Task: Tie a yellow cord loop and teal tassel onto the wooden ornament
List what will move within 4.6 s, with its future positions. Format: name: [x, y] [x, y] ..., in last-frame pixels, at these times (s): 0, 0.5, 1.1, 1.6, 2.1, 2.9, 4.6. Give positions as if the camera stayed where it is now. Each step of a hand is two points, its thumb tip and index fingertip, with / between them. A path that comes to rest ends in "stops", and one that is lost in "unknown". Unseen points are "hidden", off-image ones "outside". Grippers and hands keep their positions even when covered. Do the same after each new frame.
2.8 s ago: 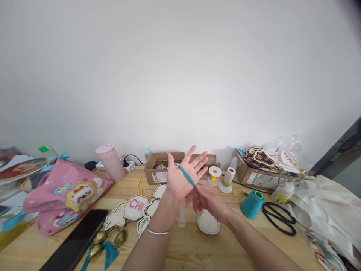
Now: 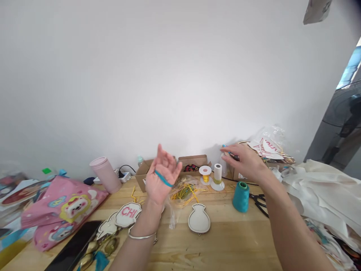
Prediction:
coil of teal thread: [163, 179] [175, 184] [185, 210] [186, 218] [181, 204] [184, 210] [185, 212]
left hand: [159, 161]/[159, 147] [161, 160]/[180, 148] [179, 185]/[200, 191] [176, 187]/[207, 199] [170, 184]/[187, 179] [190, 193]/[189, 179] [174, 187]/[193, 179]
right hand: [222, 154]/[218, 151] [185, 177]/[178, 189] [187, 201]/[190, 201] [189, 197]/[192, 202] unknown

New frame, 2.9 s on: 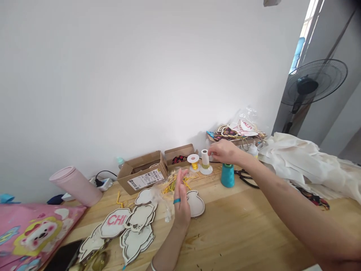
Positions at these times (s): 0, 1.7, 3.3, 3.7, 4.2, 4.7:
coil of teal thread: [177, 201] [179, 202] [172, 198] [180, 199] [194, 218] [174, 199]
left hand: [181, 183]/[178, 170] [163, 181]/[183, 169] [153, 181]/[174, 167] [167, 180]/[187, 174] [193, 189]/[224, 211] [154, 183]/[174, 168]

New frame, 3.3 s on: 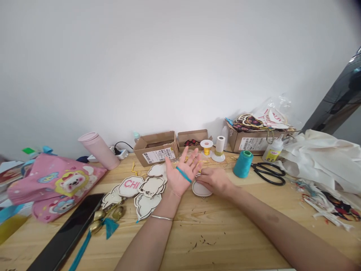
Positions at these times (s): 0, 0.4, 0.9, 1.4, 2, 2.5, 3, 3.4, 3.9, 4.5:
coil of teal thread: [183, 175] [190, 177] [204, 196] [185, 176] [194, 180] [193, 180] [190, 177] [203, 189] [204, 198] [202, 193]
left hand: [167, 156]/[188, 146] [180, 158]/[200, 156] [205, 170]/[236, 195] [167, 157]/[187, 148] [184, 159]/[199, 154] [182, 159]/[198, 155] [178, 158]/[194, 152] [195, 164]/[224, 176] [216, 180]/[237, 204] [209, 173]/[230, 184]

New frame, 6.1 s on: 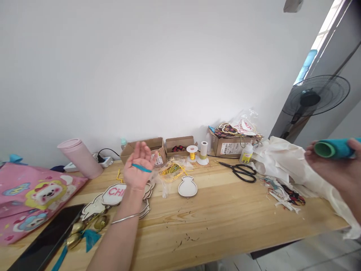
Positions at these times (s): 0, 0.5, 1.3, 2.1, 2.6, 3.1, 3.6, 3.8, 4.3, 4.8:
teal thread cone: [233, 159] [226, 167] [218, 162] [218, 162] [218, 162] [218, 162] [218, 162] [218, 162] [228, 151] [219, 163]
coil of teal thread: [141, 168] [142, 168] [190, 177] [193, 193] [180, 185] [185, 182] [189, 189] [184, 185] [174, 179] [165, 174]
left hand: [132, 153]/[134, 144] [137, 151]/[145, 142] [170, 148]/[200, 141] [189, 168]/[217, 185] [165, 163]/[189, 157] [175, 164]/[193, 162] [198, 176]/[203, 180] [190, 170]/[192, 171] [170, 162]/[169, 161] [158, 159]/[157, 159]

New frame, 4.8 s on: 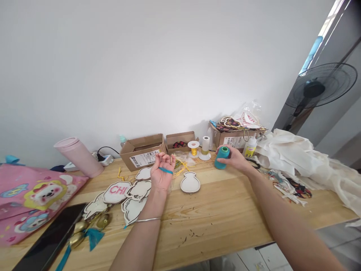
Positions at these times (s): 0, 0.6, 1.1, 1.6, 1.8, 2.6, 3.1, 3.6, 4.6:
coil of teal thread: [166, 171] [173, 175] [177, 177] [180, 173] [174, 171] [169, 174] [189, 187] [172, 174] [181, 179]
left hand: [159, 155]/[157, 155] [170, 157]/[168, 159] [177, 158]/[176, 159] [197, 169]/[200, 172] [188, 162]/[189, 158] [151, 158]/[170, 146] [179, 162]/[212, 175] [153, 159]/[172, 148] [164, 158]/[188, 150]
right hand: [217, 159]/[217, 150] [194, 159]/[191, 143] [270, 84]/[266, 70] unknown

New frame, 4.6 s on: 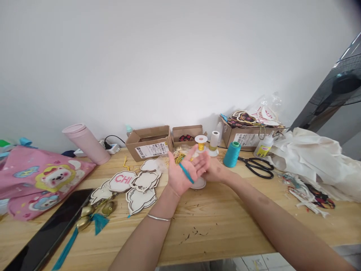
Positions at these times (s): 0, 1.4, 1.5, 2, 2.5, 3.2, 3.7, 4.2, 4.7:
coil of teal thread: [187, 174] [188, 175] [184, 170] [198, 180] [192, 179] [196, 175] [203, 161] [214, 148] [230, 154]
left hand: [169, 150]/[196, 145] [171, 151]/[201, 147] [166, 151]/[186, 141] [188, 155]/[213, 165] [176, 152]/[211, 156] [194, 153]/[210, 157] [205, 138]/[222, 150] [213, 123]/[239, 144] [240, 136]/[265, 158]

